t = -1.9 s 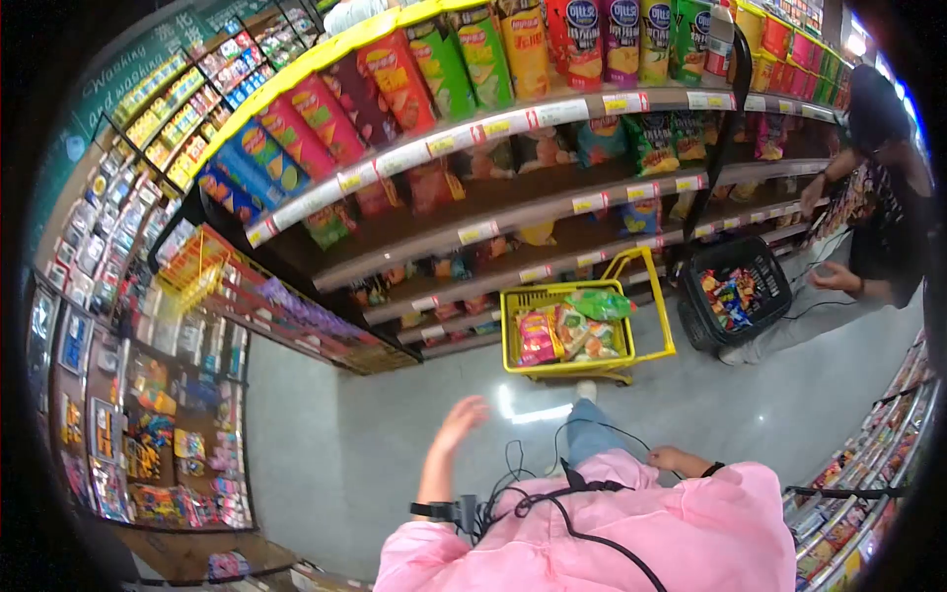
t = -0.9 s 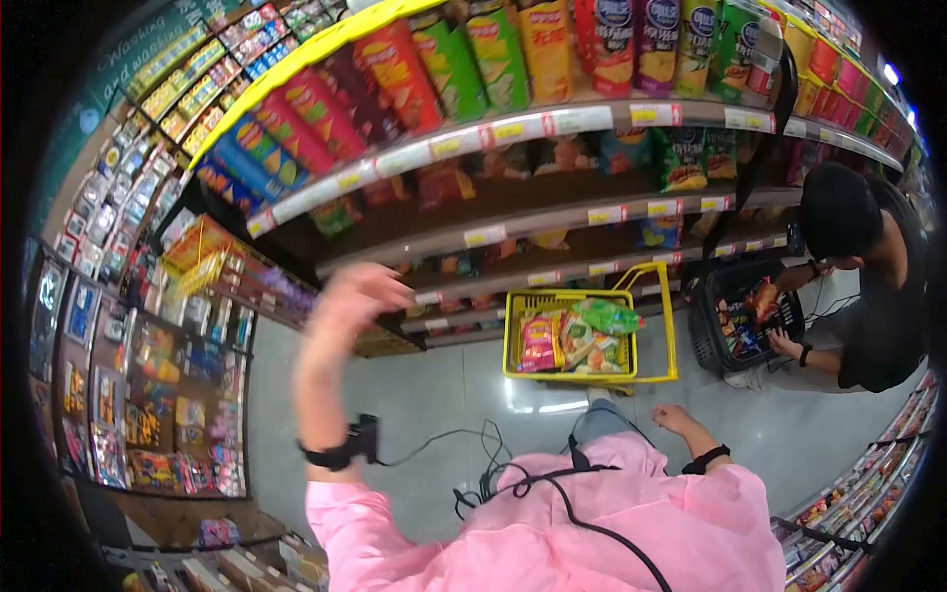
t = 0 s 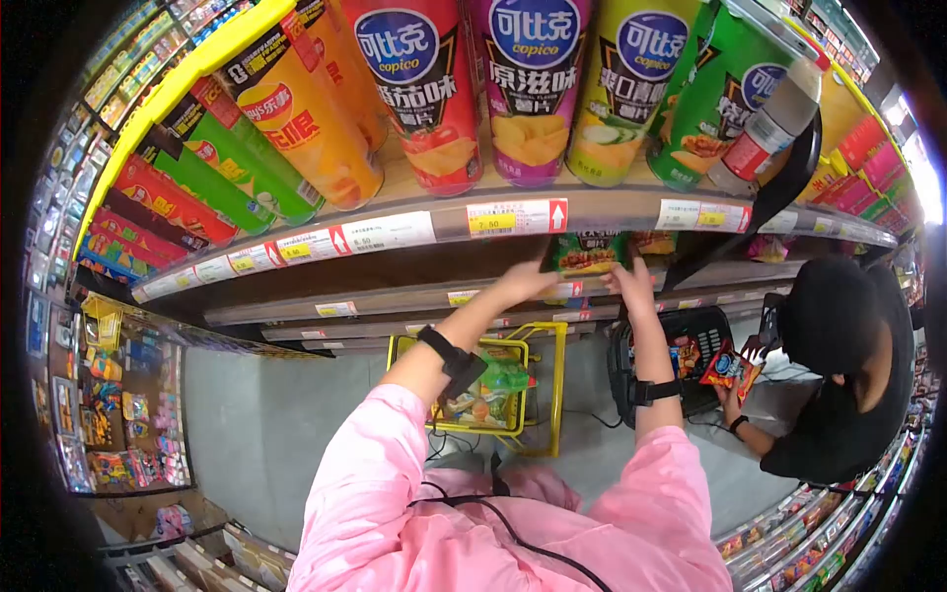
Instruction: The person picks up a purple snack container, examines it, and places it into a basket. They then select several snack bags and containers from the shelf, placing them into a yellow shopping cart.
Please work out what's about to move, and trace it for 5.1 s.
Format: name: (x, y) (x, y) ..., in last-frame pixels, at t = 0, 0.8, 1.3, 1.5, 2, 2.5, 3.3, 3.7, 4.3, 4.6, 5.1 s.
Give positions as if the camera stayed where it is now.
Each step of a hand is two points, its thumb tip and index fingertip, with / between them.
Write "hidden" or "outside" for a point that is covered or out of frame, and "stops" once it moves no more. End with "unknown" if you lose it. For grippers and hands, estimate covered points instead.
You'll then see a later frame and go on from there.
green Copico chip bag: (587, 252) (481, 357) (452, 420) (442, 403) stops
red Copico chip can: (422, 92) (422, 92) (422, 92) (422, 92) (422, 92) (422, 92) (422, 92) (422, 92) (391, 106) (383, 192) (468, 395)
left hand: (561, 278)/(549, 255) (461, 394)/(450, 364) (444, 436)/(443, 426) (431, 424)/(426, 411) (404, 436)/(406, 427) (354, 454)/(360, 444) (331, 403)/(332, 374) unknown
right hand: (614, 266)/(626, 248) (507, 404)/(525, 365) (469, 441)/(473, 434) (461, 427)/(468, 414) (505, 409)/(505, 404) (543, 447)/(542, 445) (509, 410)/(497, 391) (337, 81)/outside (280, 155)/(327, 66) (250, 335)/(377, 491) (441, 433)/(470, 380)

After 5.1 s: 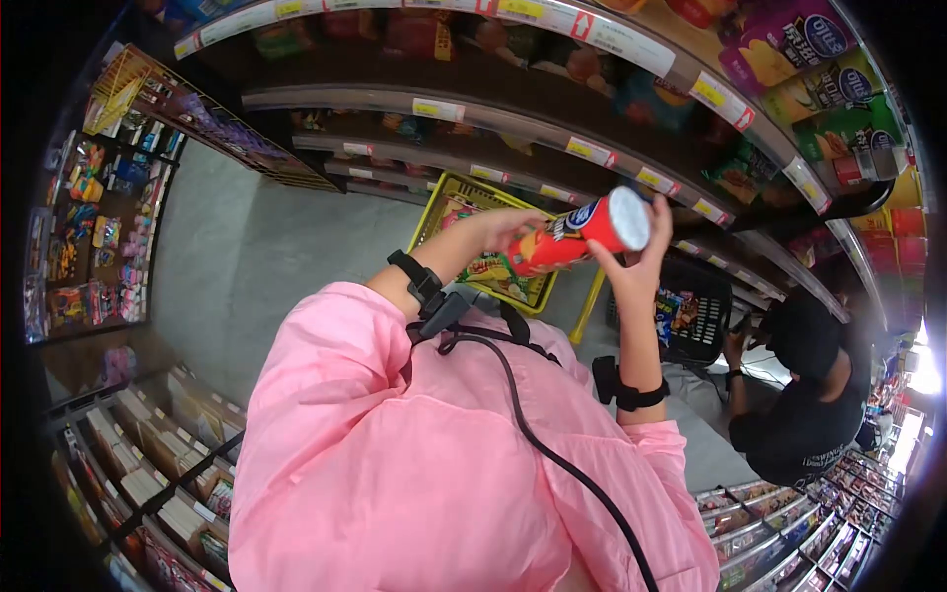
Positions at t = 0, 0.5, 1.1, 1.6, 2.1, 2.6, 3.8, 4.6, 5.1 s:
red Copico chip can: (577, 234) (568, 273) (528, 271) (527, 259) stops
purple Copico chip can: (784, 47) (784, 47) (784, 47) (784, 47) (784, 47) (782, 35) (549, 260) (495, 210) (480, 206)
left hand: (546, 214)/(553, 228) (512, 239)/(516, 242) (462, 277)/(463, 280) (446, 271)/(453, 272) (502, 223)/(510, 227) (543, 228)/(552, 227) (506, 250)/(514, 260) (410, 231)/(418, 233) (391, 262)/(398, 263)
right hand: (592, 247)/(652, 201) (577, 284)/(605, 249) (524, 263)/(533, 232) (532, 265)/(543, 247) (608, 200)/(606, 190) unknown

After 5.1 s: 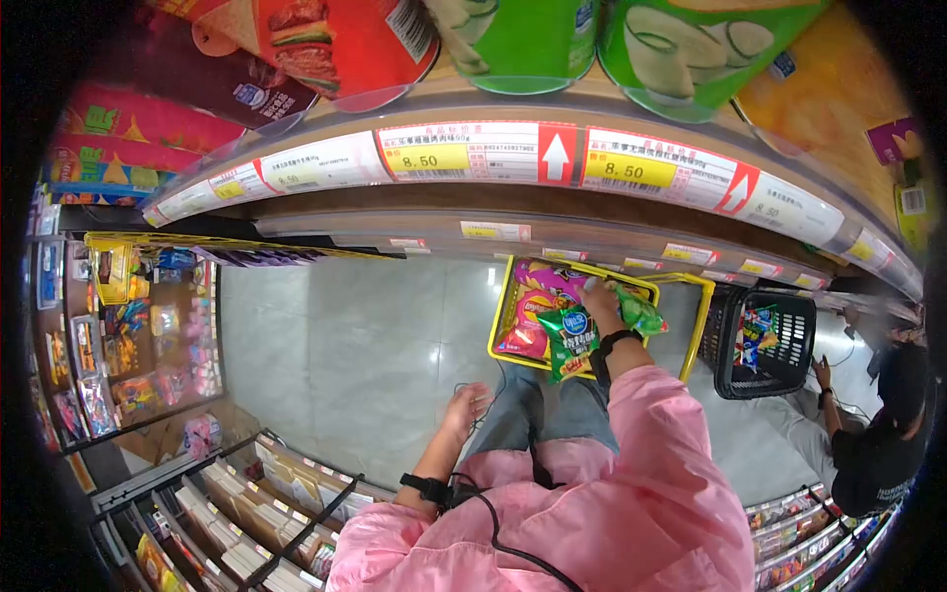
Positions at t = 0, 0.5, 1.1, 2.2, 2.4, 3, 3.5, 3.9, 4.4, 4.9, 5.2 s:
purple Copico chip can: (556, 277) (551, 302) stops
yellow Lay's chip can: (829, 96) (829, 96) (829, 96) (829, 96) (829, 96) hidden (606, 415) (538, 379) (565, 357) (545, 322) (548, 325)
left hand: (475, 390)/(482, 384) (510, 380)/(517, 376) (547, 404)/(555, 398) (544, 376)/(553, 358) (528, 382)/(543, 365) (486, 391)/(502, 375) (574, 481)/(546, 418) (545, 409)/(538, 366) (567, 380)/(564, 342) (564, 363)/(551, 327) (562, 378)/(556, 343)
right hand: (573, 287)/(598, 278) (643, 335)/(660, 316) (666, 394)/(686, 370) (698, 371)/(701, 352) (760, 378)/(802, 345) unknown

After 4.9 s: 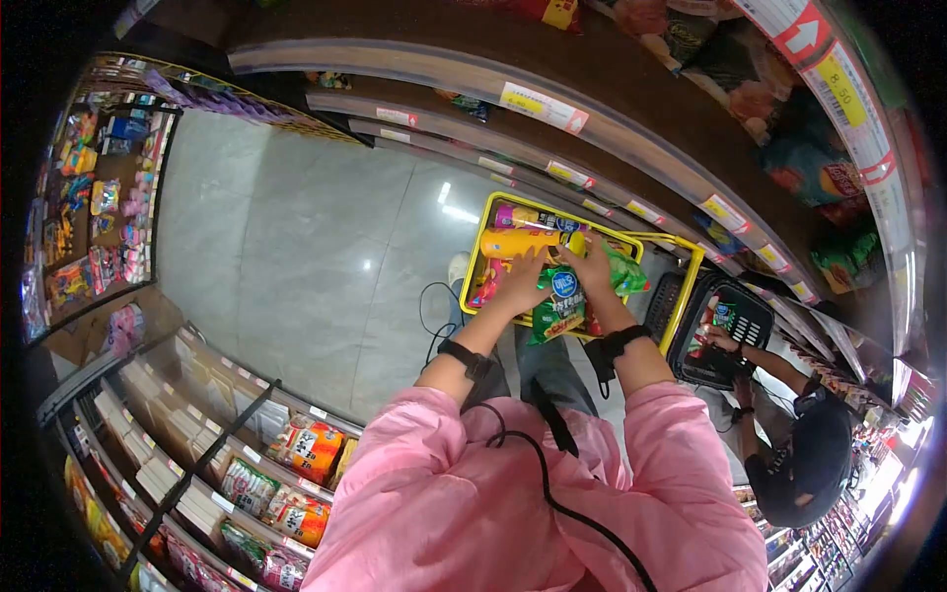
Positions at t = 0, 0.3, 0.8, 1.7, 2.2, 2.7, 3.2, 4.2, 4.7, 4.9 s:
red Copico chip can: (593, 317) (593, 317) (595, 296) stops
green Lay's chip can: hidden hidden hidden hidden hidden hidden hidden hidden (911, 421) (767, 367)
left hand: (549, 291)/(543, 248) (542, 308)/(544, 267) (530, 304)/(523, 281) (540, 274)/(535, 277) (532, 263)/(525, 248) (575, 302)/(574, 286) (650, 313)/(658, 295) unknown
right hand: (561, 248)/(585, 233) (563, 253)/(583, 235) (595, 266)/(609, 254) (618, 319)/(614, 316) (636, 314)/(634, 310) (743, 312)/(736, 305) (816, 344)/(816, 333) (761, 374)/(757, 364) (813, 395)/(806, 372) (833, 385)/(813, 341)

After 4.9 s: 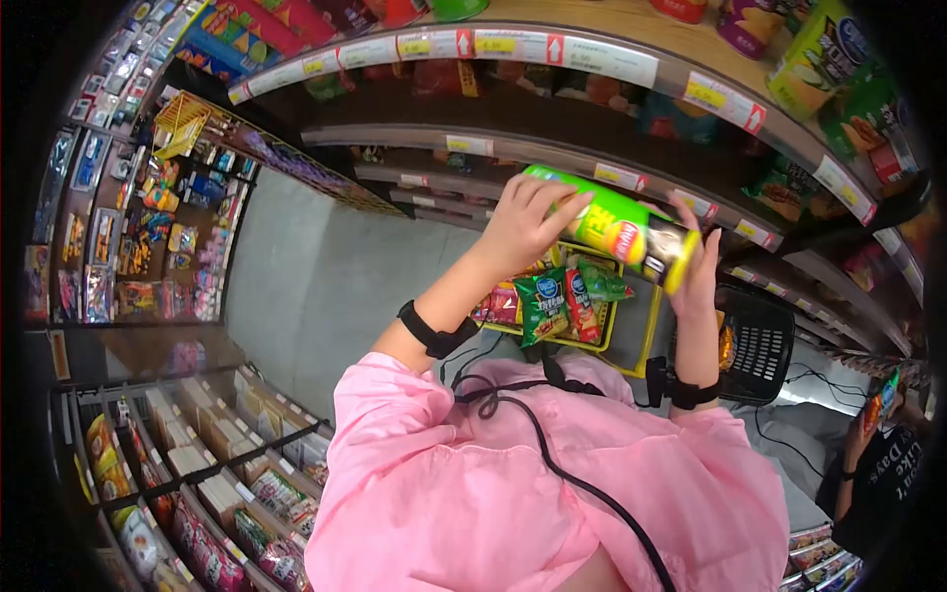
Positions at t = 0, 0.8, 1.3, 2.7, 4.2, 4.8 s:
green Copico chip bag: (543, 305) (543, 305) (543, 305) (543, 305) (541, 304) (558, 317)
green Lay's chip can: (610, 226) (509, 293) (503, 281) (514, 273) stops
left hand: (557, 222)/(584, 195) (494, 317)/(481, 281) (488, 309)/(479, 276) (534, 314)/(530, 312) (521, 297)/(520, 294) (534, 314)/(539, 310)
right hand: (713, 226)/(667, 201) (507, 284)/(526, 256) (500, 269)/(513, 243) (545, 337)/(545, 338) (627, 338)/(634, 341) (628, 331)/(640, 323)

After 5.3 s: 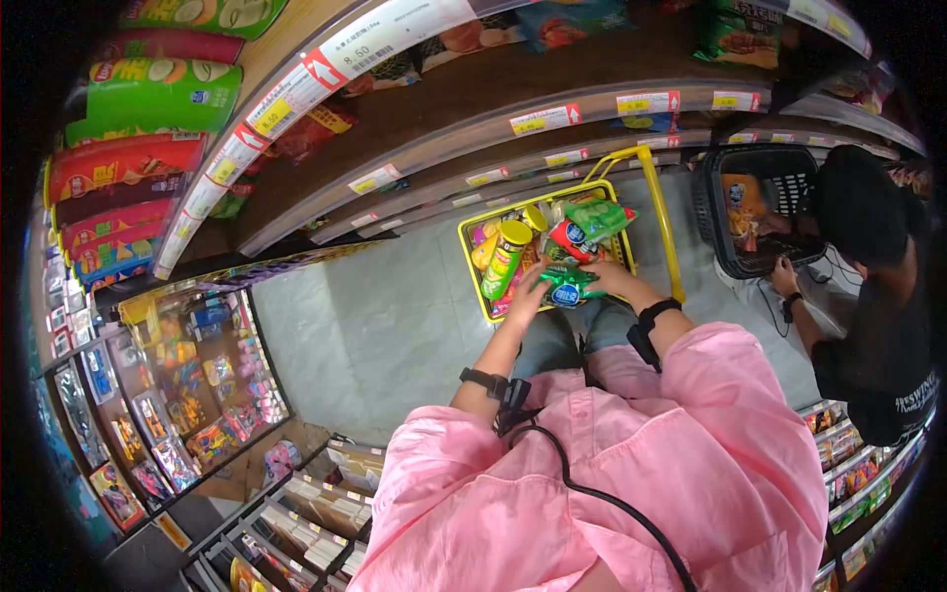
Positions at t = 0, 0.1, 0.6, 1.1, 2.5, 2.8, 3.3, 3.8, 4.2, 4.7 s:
green Copico chip bag: (568, 284) (570, 276) (566, 264) (563, 253) (532, 252) stops
left hand: (548, 283)/(546, 270) (545, 283)/(538, 267) (532, 314)/(528, 308) (536, 317)/(532, 310) (456, 344)/(456, 337) (454, 345)/(454, 339) (485, 279)/(487, 274) (494, 248)/(484, 230) (420, 219)/(420, 201) (157, 207)/(112, 193)
right hand: (589, 292)/(580, 269) (590, 289)/(586, 270) (599, 249)/(601, 246) (604, 246)/(605, 243) (630, 271)/(635, 262) (647, 270)/(651, 265) (674, 244)/(671, 239) (683, 281)/(677, 281) (665, 243)/(663, 253) (189, 188)/(156, 132)

